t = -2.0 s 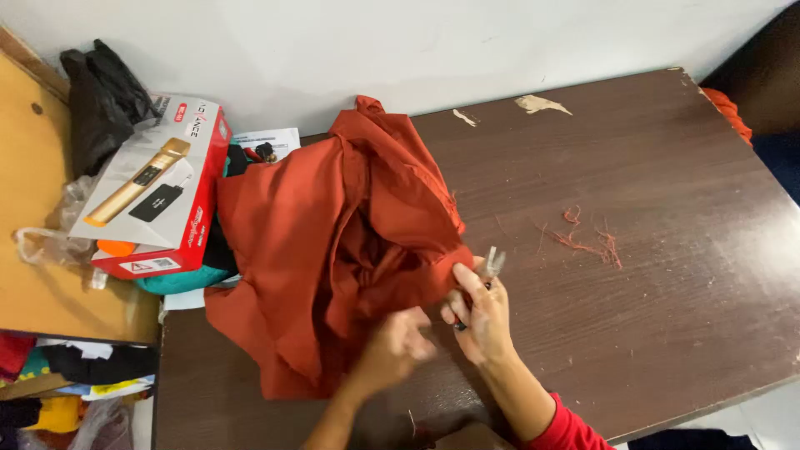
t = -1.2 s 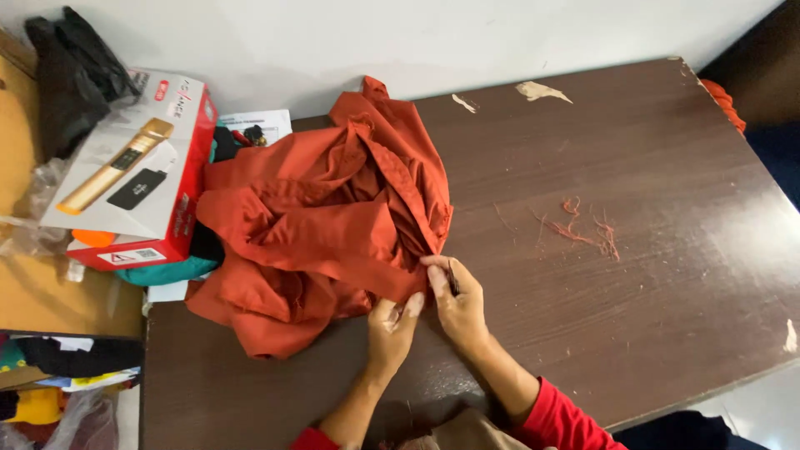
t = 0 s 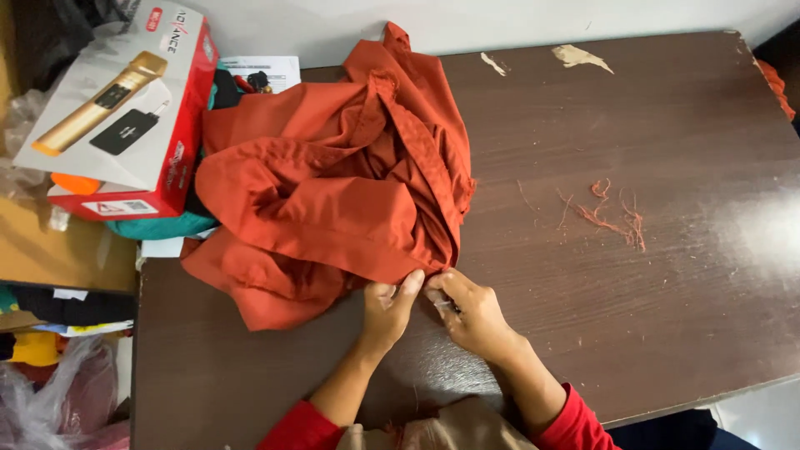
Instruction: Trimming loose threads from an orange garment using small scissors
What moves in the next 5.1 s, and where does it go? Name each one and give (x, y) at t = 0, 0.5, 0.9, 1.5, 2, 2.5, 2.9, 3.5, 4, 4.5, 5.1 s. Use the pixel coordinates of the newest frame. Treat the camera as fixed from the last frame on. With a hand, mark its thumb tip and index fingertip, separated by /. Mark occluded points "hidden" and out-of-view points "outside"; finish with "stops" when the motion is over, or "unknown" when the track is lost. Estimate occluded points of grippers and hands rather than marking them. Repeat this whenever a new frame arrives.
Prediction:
small thread scissors: (450, 301) (451, 295) (456, 289) (458, 292) (453, 299) (447, 302) (457, 290) (447, 269) (447, 268) (473, 289) (481, 277)
left hand: (417, 282)/(413, 268) (424, 269)/(417, 254) (428, 266)/(417, 249) (427, 268)/(420, 253) (419, 269)/(414, 254) (416, 264)/(413, 282) (418, 264)/(398, 288) (417, 259)/(403, 281) (422, 261)/(408, 284) (415, 256)/(414, 243) (408, 249)/(448, 267)
right hand: (433, 297)/(425, 290) (431, 288)/(427, 288) (438, 275)/(433, 280) (439, 277)/(435, 280) (433, 284)/(427, 288) (431, 287)/(427, 293) (458, 293)/(451, 280) (446, 275)/(453, 262) (449, 273)/(454, 265) (461, 282)/(459, 286) (456, 276)/(459, 261)

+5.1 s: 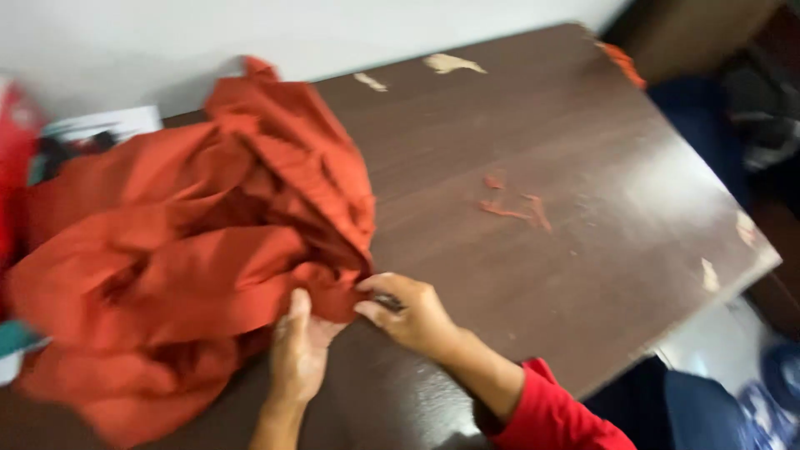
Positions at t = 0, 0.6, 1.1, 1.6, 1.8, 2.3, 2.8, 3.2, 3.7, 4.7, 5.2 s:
orange garment: (200, 250) (195, 255) (197, 253) (204, 250) (207, 250) (179, 266) (170, 274) (170, 268) (202, 248) (195, 257) (198, 255)
small thread scissors: (385, 300) (381, 318) (384, 293) (365, 303) (372, 298) (544, 180) (530, 441) (462, 377) (382, 301) (373, 301) (350, 315)
bunch of loose orange threads: (515, 206) (515, 206) (515, 206) (515, 206) (515, 206) (503, 191) hidden hidden hidden hidden hidden
left hand: (297, 293)/(351, 298) (328, 297)/(322, 312) (323, 290)/(321, 277) (333, 289)/(329, 276) (334, 292)/(329, 281) (324, 290)/(295, 331) (319, 296)/(301, 332) (313, 295)/(299, 332) (333, 288)/(327, 275) (316, 294)/(302, 320) (330, 300)/(311, 323)
right hand: (358, 307)/(358, 289) (356, 321)/(361, 333) (369, 307)/(368, 286) (361, 315)/(362, 297) (368, 306)/(366, 296) (539, 190)/(542, 187) (527, 438)/(498, 392) (513, 384)/(513, 369) (345, 310)/(350, 316) (358, 310)/(364, 292) (343, 324)/(348, 304)

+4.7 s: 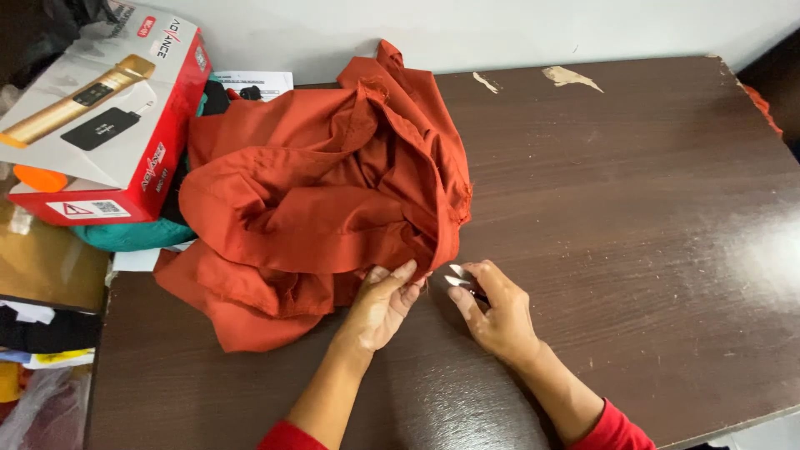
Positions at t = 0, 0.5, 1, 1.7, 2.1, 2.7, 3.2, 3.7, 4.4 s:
small thread scissors: (468, 284) (446, 290) (452, 281) (445, 284) (445, 285) (477, 264) (467, 210) (485, 207) (470, 287)
left hand: (413, 264)/(396, 283) (422, 274)/(401, 290) (420, 265)/(413, 250) (413, 264)/(399, 248) (415, 261)/(402, 245) (428, 274)/(419, 255) (450, 290)/(440, 274) (401, 262)/(397, 249) (421, 281)/(411, 261)
right hand: (451, 288)/(460, 272) (437, 296)/(446, 278) (447, 289)/(455, 274) (442, 293)/(451, 277) (441, 293)/(447, 278) (458, 253)/(461, 226) (457, 212)/(462, 204) (466, 202)/(481, 197) (450, 277)/(448, 275)

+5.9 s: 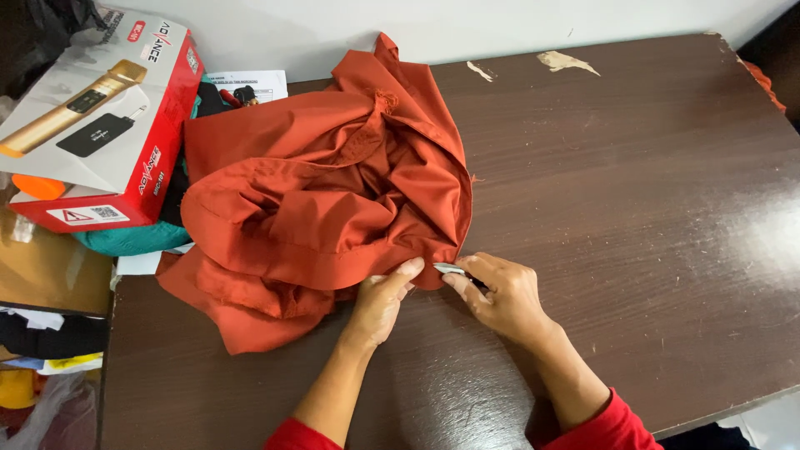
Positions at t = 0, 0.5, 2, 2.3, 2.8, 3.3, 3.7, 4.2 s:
small thread scissors: (458, 273) (454, 274) (435, 305) (470, 420) (456, 291) (477, 276) (488, 257) (478, 285)
left hand: (420, 266)/(415, 266) (433, 273)/(423, 250) (384, 241)/(378, 223) (387, 241)/(386, 222) (411, 255)/(407, 242) (428, 269)/(413, 246) (403, 249)/(380, 230) (428, 272)/(411, 246)
right hand: (447, 278)/(453, 268) (434, 285)/(442, 254) (440, 308)/(417, 283) (476, 402)/(431, 442) (437, 285)/(434, 269) (452, 271)/(460, 244) (477, 258)/(481, 253) (445, 281)/(445, 261)

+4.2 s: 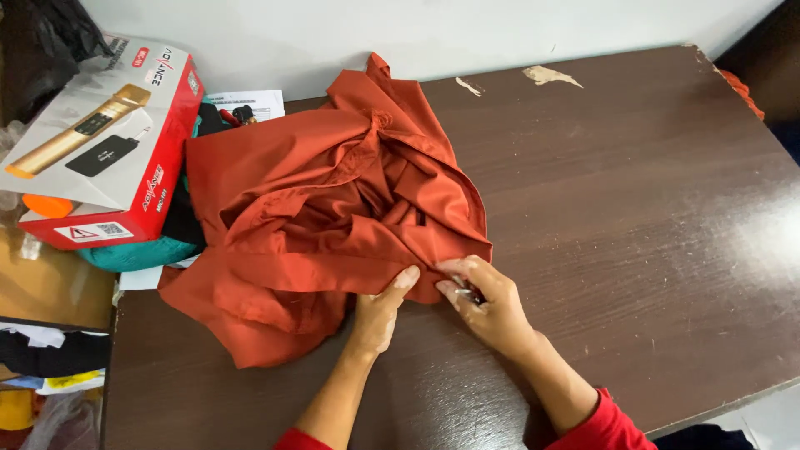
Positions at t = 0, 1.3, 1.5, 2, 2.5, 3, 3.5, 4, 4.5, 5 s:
small thread scissors: (468, 289) (477, 290) (475, 286) (487, 275) (471, 286) (494, 266) (449, 380) (469, 279) (490, 286) (478, 367)
left hand: (421, 279)/(404, 254) (432, 280)/(413, 254) (438, 289)/(417, 261) (435, 284)/(416, 261) (444, 291)/(424, 262) (430, 284)/(415, 258) (430, 281)/(419, 262) (436, 284)/(414, 252) (422, 283)/(412, 261) (419, 279)/(421, 269)
right hand: (437, 285)/(436, 266) (445, 277)/(443, 270) (450, 271)/(450, 264) (453, 287)/(454, 288) (451, 274)/(445, 272) (466, 259)/(463, 261) (434, 402)/(457, 391) (444, 276)/(447, 267) (459, 268)/(460, 253) (461, 395)/(466, 396)

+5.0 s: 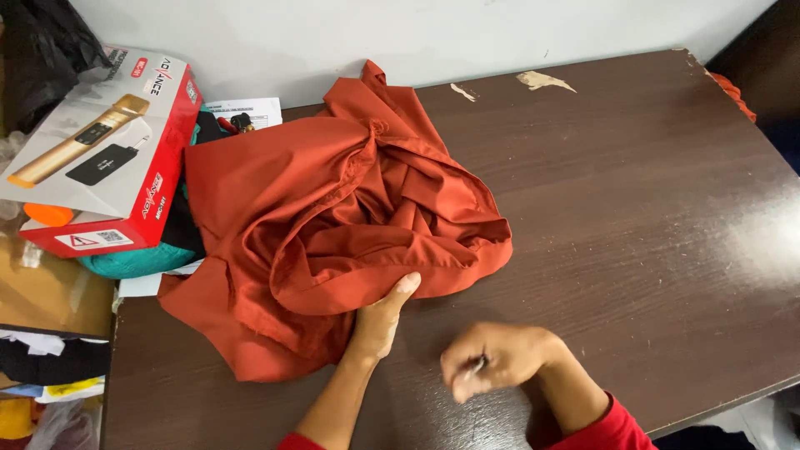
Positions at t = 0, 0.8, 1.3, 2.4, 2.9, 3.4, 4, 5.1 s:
orange garment: (335, 228) (339, 215) (338, 216) (320, 244) (317, 276) (341, 239) (446, 175) (434, 187)
small thread scissors: (472, 369) (514, 259) (487, 281) (503, 245) (470, 274) (416, 241) (478, 218) (470, 248)
left hand: (415, 282)/(417, 272) (380, 261)/(395, 265) (337, 261)/(366, 246) (272, 356)/(273, 346) (181, 395)/(155, 379) (298, 274)/(234, 295) (213, 162)/(191, 165) (293, 261)/(307, 248)
right hand: (456, 397)/(461, 397) (495, 256)/(503, 269) (470, 286)/(467, 289) (486, 240)/(492, 269) (451, 258)/(445, 266) (414, 250)/(416, 227) (461, 222)/(455, 209) (467, 228)/(464, 239)

